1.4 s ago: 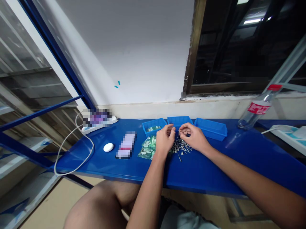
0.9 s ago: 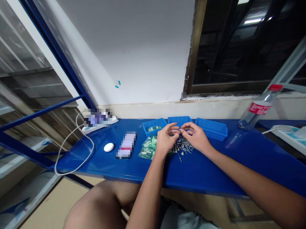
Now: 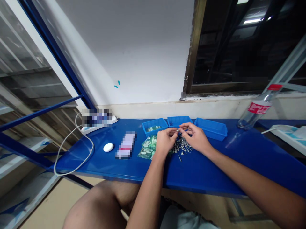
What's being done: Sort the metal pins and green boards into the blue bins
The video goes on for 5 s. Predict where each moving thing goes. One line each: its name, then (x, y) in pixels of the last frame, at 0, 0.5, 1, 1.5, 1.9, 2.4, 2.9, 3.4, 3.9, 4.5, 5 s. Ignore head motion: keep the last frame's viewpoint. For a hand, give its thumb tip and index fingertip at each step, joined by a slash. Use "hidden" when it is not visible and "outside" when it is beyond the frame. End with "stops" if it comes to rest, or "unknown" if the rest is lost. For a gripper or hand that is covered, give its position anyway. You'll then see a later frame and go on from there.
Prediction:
metal pin: (179, 130) (179, 131) (196, 125) hidden hidden hidden hidden hidden hidden hidden hidden
left hand: (178, 133)/(180, 131) (178, 134)/(177, 123) (176, 131)/(177, 124) (175, 130)/(175, 123) (175, 130)/(175, 123) (175, 130)/(176, 124) (175, 130)/(177, 128) (177, 132)/(180, 129) (178, 132)/(180, 130) stops
right hand: (181, 131)/(179, 128) (182, 132)/(179, 129) (197, 124)/(195, 126) (176, 144)/(174, 146) (176, 144)/(174, 146) (176, 143)/(174, 145) (180, 134)/(178, 132) stops

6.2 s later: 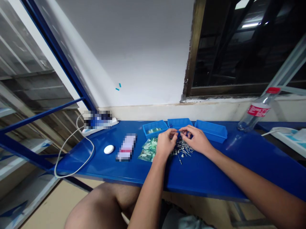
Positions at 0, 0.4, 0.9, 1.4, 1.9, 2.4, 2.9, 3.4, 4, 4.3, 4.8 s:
metal pin: (179, 131) (196, 125) hidden hidden hidden hidden hidden hidden hidden hidden hidden
metal pin: hidden hidden hidden hidden (177, 136) (178, 133) (179, 132) (178, 133) (196, 125) hidden hidden
left hand: (177, 135)/(179, 132) (176, 134)/(178, 133) (176, 133)/(178, 132) (175, 133)/(177, 131) (175, 133)/(177, 131) (177, 135)/(179, 130) (178, 133)/(179, 131) (178, 137)/(180, 134) (177, 133)/(178, 130) (176, 133)/(178, 130) (172, 127)/(175, 128)
right hand: (183, 134)/(180, 132) (197, 124)/(197, 125) (192, 126)/(192, 127) (180, 141)/(176, 142) (180, 138)/(176, 137) (180, 135)/(179, 131) (182, 135)/(178, 133) (180, 135)/(180, 133) (197, 126)/(196, 126) (197, 127)/(198, 128) (170, 160)/(166, 153)

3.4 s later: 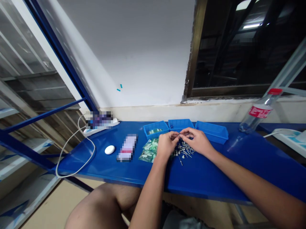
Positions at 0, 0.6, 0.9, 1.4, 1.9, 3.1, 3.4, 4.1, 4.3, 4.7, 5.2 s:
metal pin: (179, 134) (197, 126) hidden hidden hidden hidden hidden hidden hidden hidden hidden
left hand: (179, 137)/(181, 135) (177, 134)/(179, 131) (177, 133)/(179, 131) (173, 128)/(176, 128) (169, 127)/(173, 127) (179, 134)/(181, 130) (184, 139)/(182, 130) (178, 133)/(177, 127) (178, 132)/(177, 129) (178, 134)/(179, 130) (179, 133)/(177, 127)
right hand: (181, 136)/(180, 134) (198, 127)/(197, 126) (198, 128)/(199, 129) (171, 160)/(167, 154) (172, 155)/(166, 155) (182, 132)/(183, 130) (185, 129)/(182, 126) (182, 134)/(181, 133) (182, 133)/(183, 132) (179, 138)/(178, 132) (181, 134)/(181, 127)

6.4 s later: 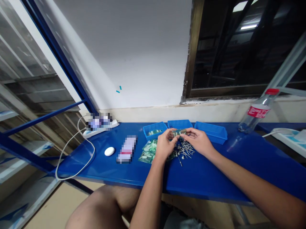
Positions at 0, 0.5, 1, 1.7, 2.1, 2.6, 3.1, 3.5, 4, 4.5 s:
small green circuit board: (178, 132) (190, 124) (197, 121) (157, 130) hidden hidden hidden hidden hidden hidden
left hand: (179, 136)/(177, 130) (182, 139)/(180, 135) (184, 145)/(181, 140) (178, 143)/(180, 144) (171, 135)/(172, 137) (167, 130)/(169, 135) (167, 130)/(169, 135) (174, 132)/(175, 131) (177, 134)/(177, 129) (174, 135)/(179, 131)
right hand: (182, 135)/(181, 133) (193, 125)/(191, 123) (199, 124)/(194, 121) (158, 132)/(158, 134) (172, 132)/(167, 131) (169, 160)/(166, 154) (170, 156)/(166, 157) (179, 132)/(177, 135) (181, 134)/(181, 131) (181, 134)/(179, 130)

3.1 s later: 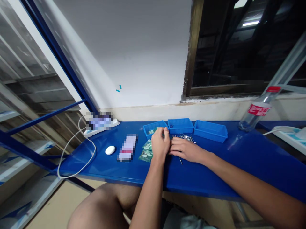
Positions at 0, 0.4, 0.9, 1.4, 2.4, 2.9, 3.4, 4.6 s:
small green circuit board: hidden (176, 134) (178, 133) (176, 131) (176, 129) (180, 130) (177, 130) (156, 130)
left hand: (167, 129)/(169, 134) (174, 130)/(175, 130) (177, 132)/(177, 128) (174, 133)/(179, 130) (175, 132)/(176, 128) (182, 135)/(180, 130) (177, 133)/(175, 127) (162, 131)/(164, 129)
right hand: (170, 154)/(166, 155) (179, 131)/(177, 133) (181, 132)/(181, 130) (181, 132)/(179, 129) (182, 132)/(181, 127) (182, 134)/(181, 129) (181, 133)/(182, 129) (180, 137)/(177, 134)

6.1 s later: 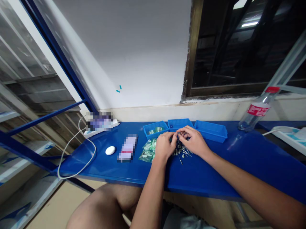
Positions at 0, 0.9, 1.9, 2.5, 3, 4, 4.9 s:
metal pin: (177, 133) (177, 133) (177, 133) (198, 128) hidden hidden hidden
right hand: (180, 136)/(177, 134) (179, 136)/(178, 133) (179, 136)/(178, 134) (199, 128)/(200, 131) (181, 141)/(177, 139) (181, 138)/(176, 139) (180, 138)/(180, 139)

